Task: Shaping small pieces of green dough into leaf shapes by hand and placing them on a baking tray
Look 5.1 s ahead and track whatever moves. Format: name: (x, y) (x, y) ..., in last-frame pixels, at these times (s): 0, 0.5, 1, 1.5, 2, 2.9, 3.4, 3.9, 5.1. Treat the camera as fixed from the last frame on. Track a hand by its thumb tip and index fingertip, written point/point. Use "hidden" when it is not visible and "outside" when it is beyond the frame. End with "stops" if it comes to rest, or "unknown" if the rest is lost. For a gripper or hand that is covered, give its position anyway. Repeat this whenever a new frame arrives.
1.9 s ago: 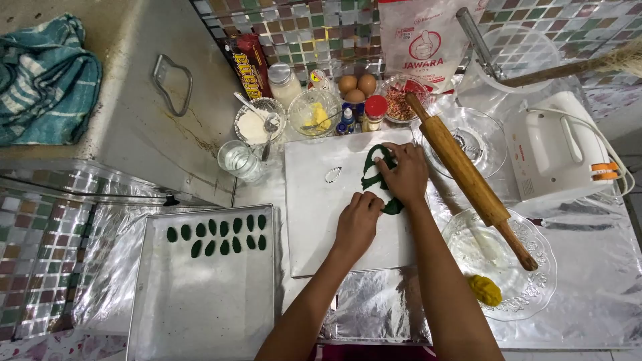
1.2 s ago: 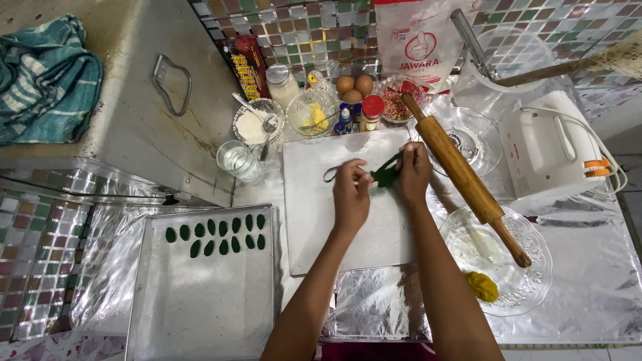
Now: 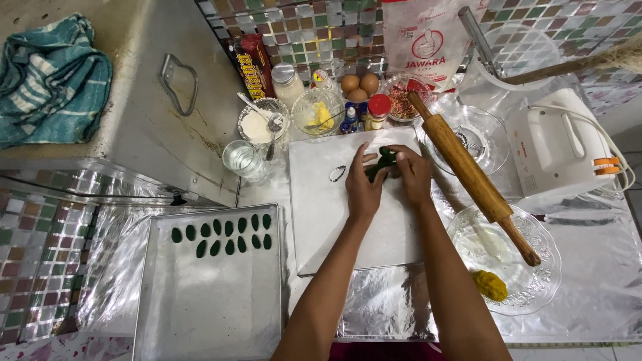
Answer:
lump of dark green dough: (384, 160) (379, 155) (391, 164) (390, 166) (393, 166) (397, 165) (410, 164) hidden hidden
left hand: (382, 168)/(364, 143) (364, 165)/(355, 146) (378, 166)/(389, 154) (387, 172)/(385, 160) (387, 187)/(404, 157) (379, 170)/(385, 162) (381, 180)/(394, 171) (378, 179)/(389, 171) (376, 177)/(385, 161)
right hand: (397, 151)/(383, 148) (378, 163)/(378, 144) (395, 162)/(379, 155) (393, 155)/(376, 161) (418, 144)/(403, 169) (381, 161)/(382, 142) (396, 149)/(395, 156) (417, 149)/(397, 176) (408, 149)/(404, 164)

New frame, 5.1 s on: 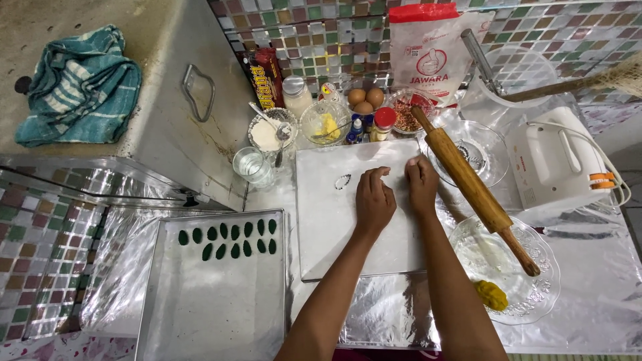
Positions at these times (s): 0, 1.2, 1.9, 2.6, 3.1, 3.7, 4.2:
lump of dark green dough: hidden (410, 161) (406, 162) (402, 164) (406, 170) (408, 180) (398, 174)
right hand: (411, 159)/(407, 173) (409, 161)/(406, 148) (400, 163)/(399, 189) (389, 164)/(410, 147) (394, 161)/(395, 160) (397, 163)/(401, 188) (390, 168)/(392, 163)

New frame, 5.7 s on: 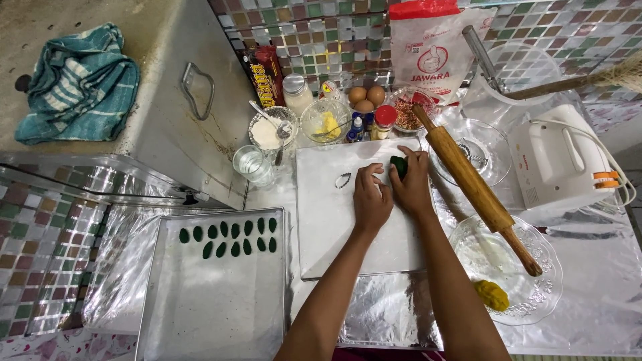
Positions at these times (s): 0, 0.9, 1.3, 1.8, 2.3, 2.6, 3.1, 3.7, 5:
lump of dark green dough: (399, 165) (403, 170) (410, 169) (405, 169) (400, 170) (402, 176) (405, 173) (402, 170) (415, 165)
right hand: (391, 166)/(399, 148) (390, 162)/(397, 164) (399, 157)/(402, 162) (404, 161)/(406, 191) (387, 165)/(396, 163) (384, 165)/(392, 176) (412, 160)/(398, 173) (392, 163)/(400, 164) (403, 155)/(407, 158)

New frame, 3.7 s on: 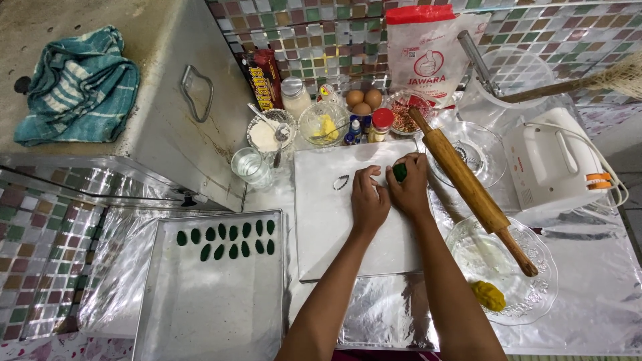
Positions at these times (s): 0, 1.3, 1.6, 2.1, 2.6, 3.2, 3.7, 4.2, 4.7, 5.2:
lump of dark green dough: (399, 171) (412, 167) (412, 166) (412, 163) (405, 170) (408, 179) (404, 162) (405, 170) (410, 181) (413, 167)
right hand: (389, 165)/(398, 166) (400, 157)/(404, 160) (405, 159)/(408, 192) (406, 163)/(416, 147) (396, 165)/(400, 165) (398, 162)/(405, 191) (393, 162)/(416, 145) (392, 162)/(396, 158) (403, 165)/(400, 189) (401, 158)/(412, 155)

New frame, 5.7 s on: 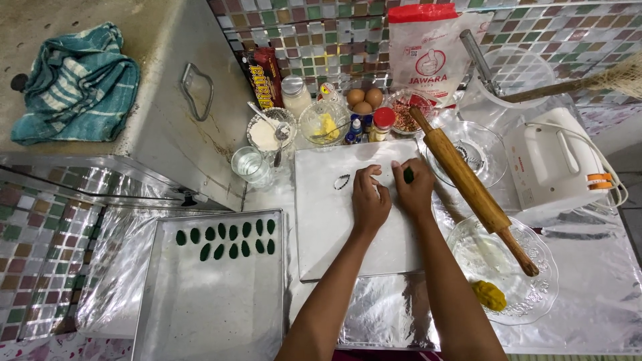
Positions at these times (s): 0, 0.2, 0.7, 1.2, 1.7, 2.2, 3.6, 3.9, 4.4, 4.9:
lump of dark green dough: (408, 174) (408, 171) (409, 162) (405, 172) (410, 168) (415, 164) (417, 161) (413, 166) (407, 178) (410, 175)
right hand: (394, 161)/(400, 175) (402, 165)/(403, 193) (400, 166)/(408, 157) (395, 166)/(406, 164) (397, 162)/(398, 186) (405, 162)/(420, 150) (406, 156)/(424, 144) (400, 156)/(410, 158) (396, 160)/(401, 188) (401, 159)/(402, 183)

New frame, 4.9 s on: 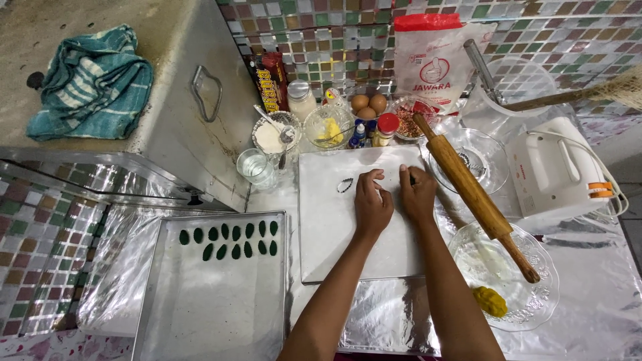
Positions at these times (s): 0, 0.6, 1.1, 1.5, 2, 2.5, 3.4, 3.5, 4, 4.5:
lump of dark green dough: (412, 179) (408, 174) (405, 184) (406, 180) (406, 175) (405, 179) (403, 177) (405, 177) (401, 180) (396, 184)
left hand: (379, 192)/(382, 173) (379, 192)/(381, 172) (379, 191)/(382, 172) (380, 192)/(382, 172) (380, 191)/(382, 172) (378, 191)/(382, 172) (379, 191)/(381, 172) (379, 191)/(381, 172) (382, 191)/(384, 171) (405, 188)/(396, 174)
right hand: (404, 164)/(405, 187) (401, 167)/(400, 162) (393, 170)/(399, 191) (401, 171)/(404, 196) (396, 167)/(402, 170) (391, 167)/(394, 174) (396, 170)/(400, 168) (393, 167)/(394, 169) (403, 169)/(397, 192) (422, 167)/(411, 146)

